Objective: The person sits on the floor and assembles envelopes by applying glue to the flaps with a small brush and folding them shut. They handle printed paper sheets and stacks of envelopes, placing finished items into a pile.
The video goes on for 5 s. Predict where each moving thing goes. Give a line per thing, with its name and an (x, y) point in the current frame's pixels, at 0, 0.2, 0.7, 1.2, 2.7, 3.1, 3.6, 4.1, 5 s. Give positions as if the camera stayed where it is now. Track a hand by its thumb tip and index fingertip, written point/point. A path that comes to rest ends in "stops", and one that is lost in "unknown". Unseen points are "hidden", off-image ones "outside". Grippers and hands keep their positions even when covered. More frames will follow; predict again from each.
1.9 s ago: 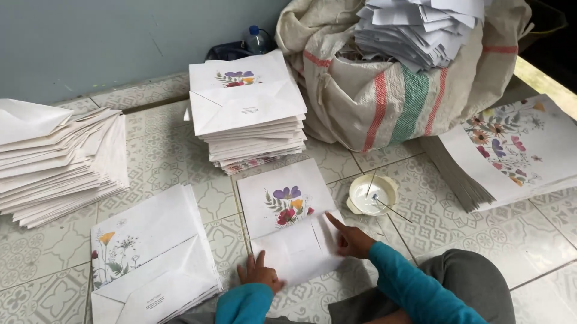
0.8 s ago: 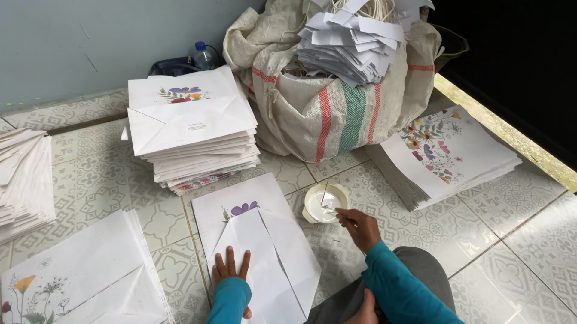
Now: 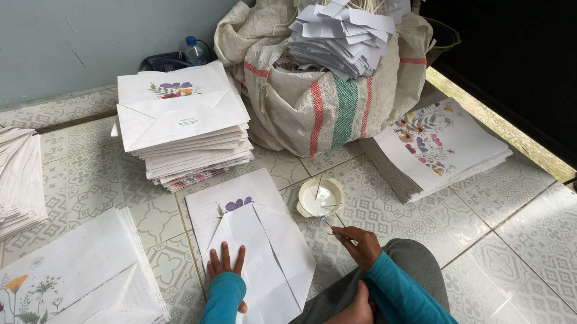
small glue brush: (329, 226) (331, 222) (332, 222) (340, 216) (208, 249) (217, 220) (219, 224) (267, 211) (280, 211)
left hand: (239, 307)/(242, 247) (240, 307)/(242, 247) (239, 307)/(241, 246) (239, 307)/(241, 246) (253, 267)/(244, 248) (243, 282)/(242, 244) (242, 279)/(240, 244) (238, 278)/(238, 245) (236, 277)/(237, 244)
right hand: (338, 239)/(333, 230) (340, 235)/(335, 225) (345, 240)/(337, 230) (357, 220)/(352, 215) (222, 251)/(215, 246) (232, 223)/(227, 218) (237, 227)/(231, 221) (280, 209)/(277, 206) (289, 207)/(283, 204)

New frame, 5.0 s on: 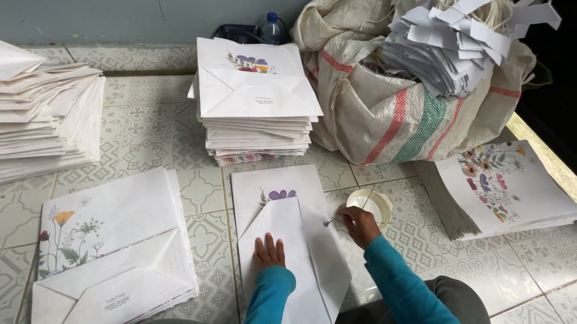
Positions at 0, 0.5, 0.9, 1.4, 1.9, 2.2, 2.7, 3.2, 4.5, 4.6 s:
white paper bag with purple flowers: (288, 238) (288, 239) (290, 235) (289, 225) stops
small glue brush: (334, 220) (332, 217) (363, 251) (355, 271) (348, 285) (358, 261) (364, 257) (384, 224) (389, 241) (380, 245)
left hand: (272, 273)/(279, 240) (271, 273)/(279, 240) (273, 276)/(281, 246) (279, 295)/(279, 251) stops
right hand: (343, 218)/(338, 212) (343, 220)/(338, 215) (382, 247)/(379, 245) (370, 261)/(369, 261) (362, 273)/(360, 273) (375, 255)/(372, 255) (380, 250)/(376, 250) (399, 229)/(396, 226) (401, 243)/(400, 238) (393, 246)/(392, 242)

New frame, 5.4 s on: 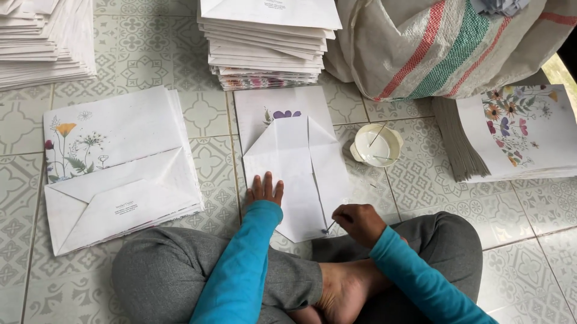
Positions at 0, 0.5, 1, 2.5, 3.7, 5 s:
white paper bag with purple flowers: (290, 162) (290, 162) (293, 163) (295, 159) (300, 164) (298, 138)
small glue brush: (331, 225) (318, 230) (297, 226) (274, 210) (393, 174) (393, 174)
left hand: (275, 222)/(278, 182) (273, 222)/(277, 183) (262, 209)/(279, 185) (253, 202)/(279, 186) (260, 191)/(254, 151) (288, 173)/(285, 149)
right hand: (335, 218)/(334, 216) (325, 223)/(322, 221) (304, 220)/(301, 218) (287, 205)/(283, 205) (413, 181)/(434, 173) (298, 170)/(301, 146)

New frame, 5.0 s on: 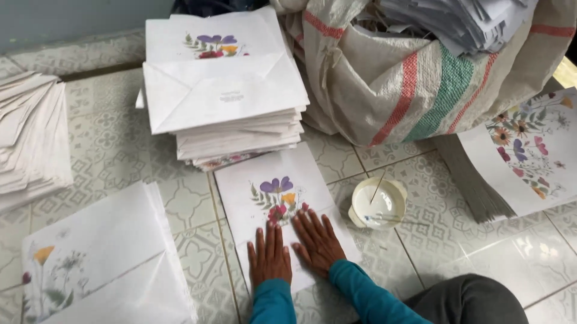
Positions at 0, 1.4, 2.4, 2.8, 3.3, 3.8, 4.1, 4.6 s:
white paper bag with purple flowers: (284, 221) (296, 237) (220, 92) (206, 62) stops
white paper bag with yellow flower: (99, 265) (99, 265) (99, 265) (140, 261) (127, 279) (259, 246) (279, 216) (286, 232)
right hand: (295, 245)/(292, 218) (369, 251)/(364, 234) (260, 106)/(275, 84) (237, 205)/(232, 194) (189, 289)/(182, 267) (334, 279)/(321, 258) (348, 263)/(337, 252) (409, 222)/(410, 211)

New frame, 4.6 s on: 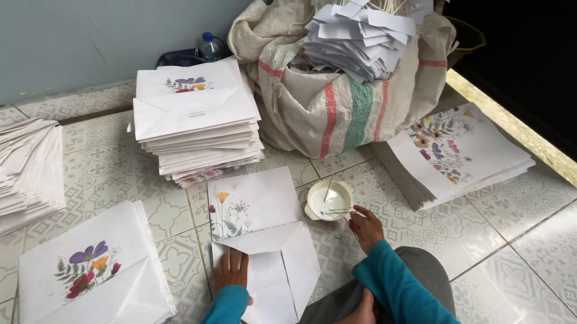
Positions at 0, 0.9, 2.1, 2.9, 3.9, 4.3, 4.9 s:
white paper bag with yellow flower: (261, 243) (268, 238) (275, 236) (282, 224) (281, 230) (279, 233) (277, 235)
small glue brush: (343, 212) (327, 224) (237, 223) (196, 232) (262, 205) (257, 196) (260, 194)
left hand: (248, 302)/(244, 253) (269, 247)/(255, 236) (264, 244)/(250, 227) stops
right hand: (354, 216)/(355, 208) (343, 244)/(337, 234) (276, 229)/(273, 222) (237, 237)/(234, 231) (297, 208)/(297, 203) (287, 200)/(285, 194) (288, 197)/(286, 193)

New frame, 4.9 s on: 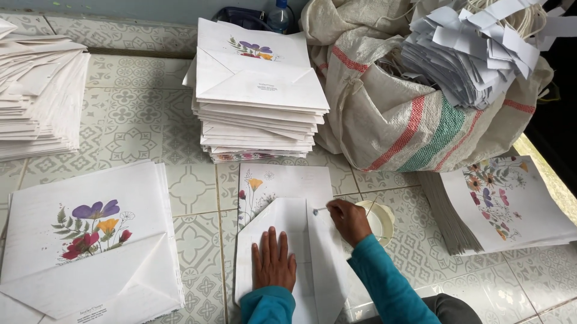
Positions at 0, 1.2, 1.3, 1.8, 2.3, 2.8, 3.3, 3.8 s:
white paper bag with yellow flower: (288, 238) (286, 238) (286, 237) (286, 239) (284, 249) (290, 239) stops
small glue brush: (322, 210) (273, 216) (274, 214) (307, 202) (355, 290) (347, 302) (358, 280) (359, 283)
left hand: (294, 256)/(282, 232) (291, 256)/(279, 233) (291, 257)/(279, 234) (289, 252)/(277, 231) (278, 263)/(271, 240) (268, 294)/(267, 248) stops
right hand: (332, 212)/(329, 205) (289, 219)/(287, 214) (291, 217)/(290, 211) (324, 217)/(325, 206) (380, 282)/(375, 282) (366, 287)/(362, 289) (373, 273)/(369, 272) (373, 276)/(369, 272)

